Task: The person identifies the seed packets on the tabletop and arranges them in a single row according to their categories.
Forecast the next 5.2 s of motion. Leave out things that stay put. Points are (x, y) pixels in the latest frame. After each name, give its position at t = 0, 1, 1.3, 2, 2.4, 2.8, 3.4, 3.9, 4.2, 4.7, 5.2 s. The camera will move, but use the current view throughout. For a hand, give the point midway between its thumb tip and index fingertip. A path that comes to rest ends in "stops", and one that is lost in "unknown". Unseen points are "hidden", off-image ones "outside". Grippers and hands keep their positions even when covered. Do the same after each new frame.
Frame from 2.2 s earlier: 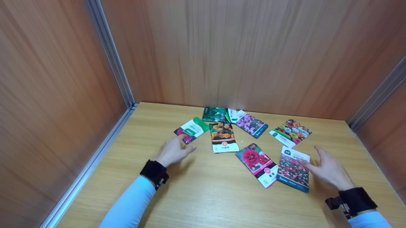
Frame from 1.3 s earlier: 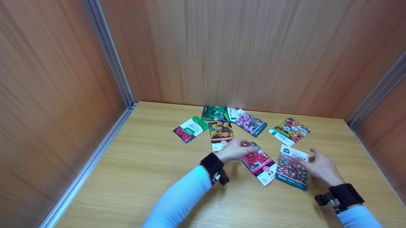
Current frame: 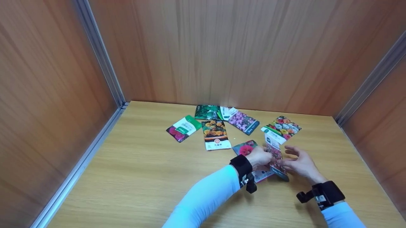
seed packet with small pink and red flowers: (276, 160) (251, 151) (238, 151) (207, 145) (185, 149) (156, 152) (141, 157) (136, 160) stops
left hand: (272, 157) (241, 152) (224, 150) (195, 143) (172, 146) (144, 151) (123, 156) (120, 158) (120, 159) (150, 141) (217, 144)
right hand: (280, 154) (259, 151) (247, 149) (215, 144) (197, 152) (215, 154) (236, 146) (242, 147) (244, 148) (253, 143) (258, 145)

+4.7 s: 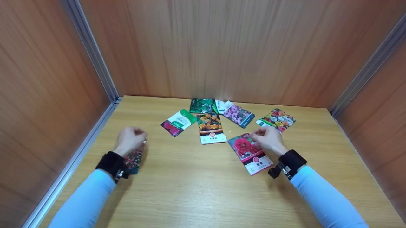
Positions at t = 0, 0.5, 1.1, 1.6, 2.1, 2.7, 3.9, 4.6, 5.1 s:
pink seed packet with a large red flower: (250, 154) (250, 154) (250, 155) (255, 158) (248, 147) (227, 142) (189, 147) (171, 157) (163, 156)
left hand: (144, 135) (212, 138) (237, 143) (249, 152) (239, 145) (216, 141) (177, 144) (157, 155) (149, 154)
right hand: (248, 136) (253, 137) (252, 147) (251, 149) (247, 136) (233, 140) (198, 144) (181, 153) (173, 152)

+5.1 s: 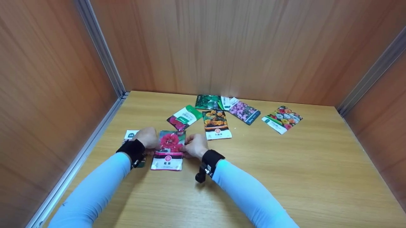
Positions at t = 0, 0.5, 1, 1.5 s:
left hand: (155, 148) (153, 147) (153, 147) (159, 137)
right hand: (179, 147) (175, 146) (179, 146) (198, 132)

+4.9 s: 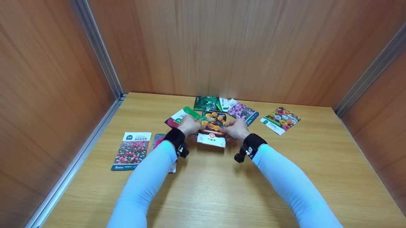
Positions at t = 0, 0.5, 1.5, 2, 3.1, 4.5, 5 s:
orange marigold seed packet: (213, 129) (207, 137) (196, 155) (195, 156) (200, 162) stops
purple flower seed packet: (242, 112) (242, 112) (242, 112) (242, 112) (242, 112) (239, 120) (241, 123)
left hand: (200, 128) (191, 133) (183, 151) (181, 151) (199, 131) (225, 119) (224, 121)
right hand: (219, 129) (214, 137) (205, 154) (203, 156) (216, 139) (239, 120) (249, 126)

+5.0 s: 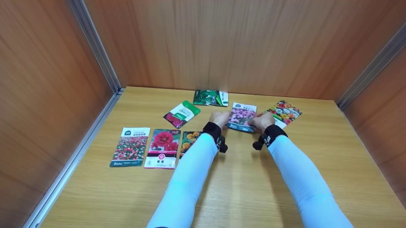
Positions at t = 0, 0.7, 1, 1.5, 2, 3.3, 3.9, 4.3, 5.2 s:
purple flower seed packet: (242, 118) (235, 120) (234, 125) (231, 133) (228, 145) (227, 154) stops
left hand: (225, 115) (225, 118) (224, 121) (218, 128) (213, 139) (212, 147) (215, 141) (225, 138) (218, 142)
right hand: (249, 120) (241, 124) (240, 121) (237, 129) (234, 141) (234, 148) (226, 127) (222, 119) (220, 113)

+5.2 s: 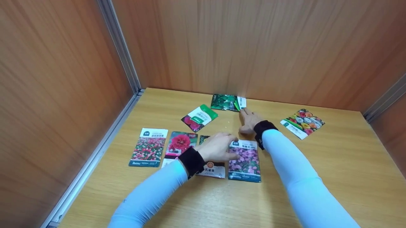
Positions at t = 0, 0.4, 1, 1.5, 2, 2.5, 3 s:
dark green vegetable seed packet: (228, 103) (233, 104) (247, 113) (248, 115) (249, 118) (249, 119) (254, 116)
left hand: (236, 149) (234, 149) (238, 148) (238, 131) (240, 122) stops
right hand: (238, 119) (240, 121) (247, 128) (255, 118) (255, 121) (256, 116) (259, 118)

